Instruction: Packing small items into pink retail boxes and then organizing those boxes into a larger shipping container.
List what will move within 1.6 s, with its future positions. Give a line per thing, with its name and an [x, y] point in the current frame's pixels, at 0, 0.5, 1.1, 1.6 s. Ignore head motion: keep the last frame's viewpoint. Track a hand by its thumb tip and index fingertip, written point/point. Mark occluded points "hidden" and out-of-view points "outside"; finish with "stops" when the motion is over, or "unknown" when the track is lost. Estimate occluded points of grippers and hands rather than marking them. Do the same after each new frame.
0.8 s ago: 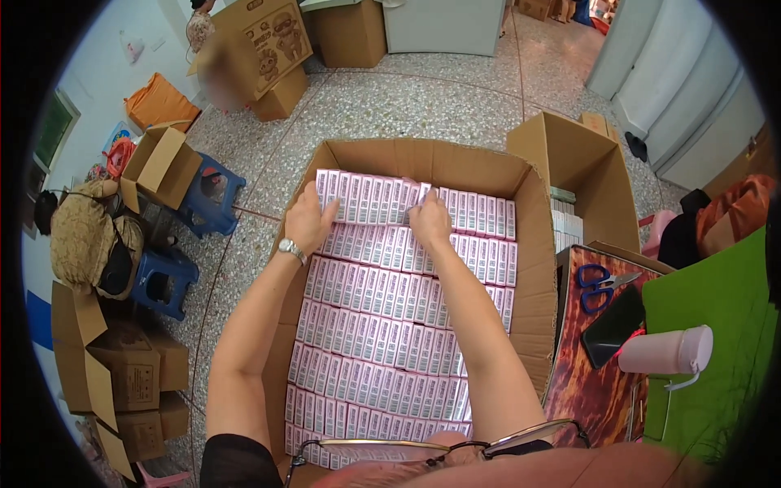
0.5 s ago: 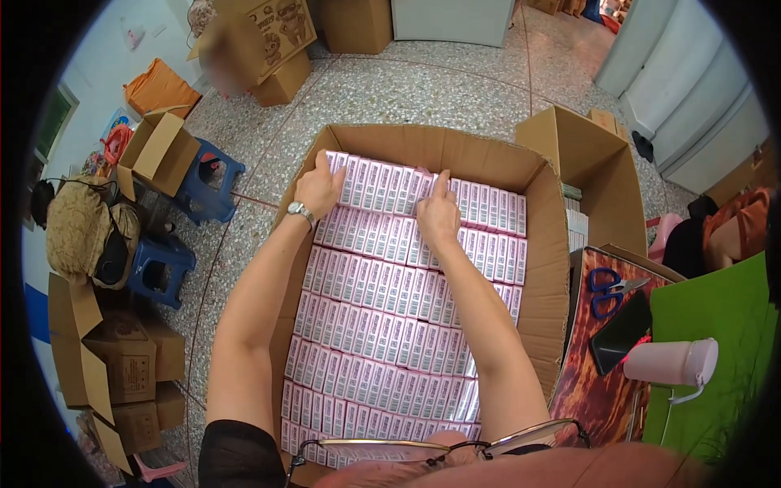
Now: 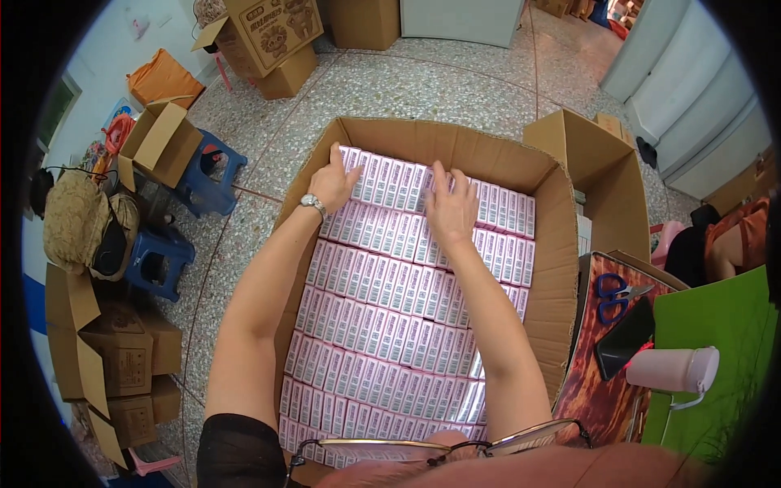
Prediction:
left hand: [357, 169]/[331, 143] [366, 169]/[343, 142] [382, 178]/[348, 150] [391, 196]/[371, 159]
right hand: [428, 194]/[437, 164] [409, 191]/[420, 164] stops

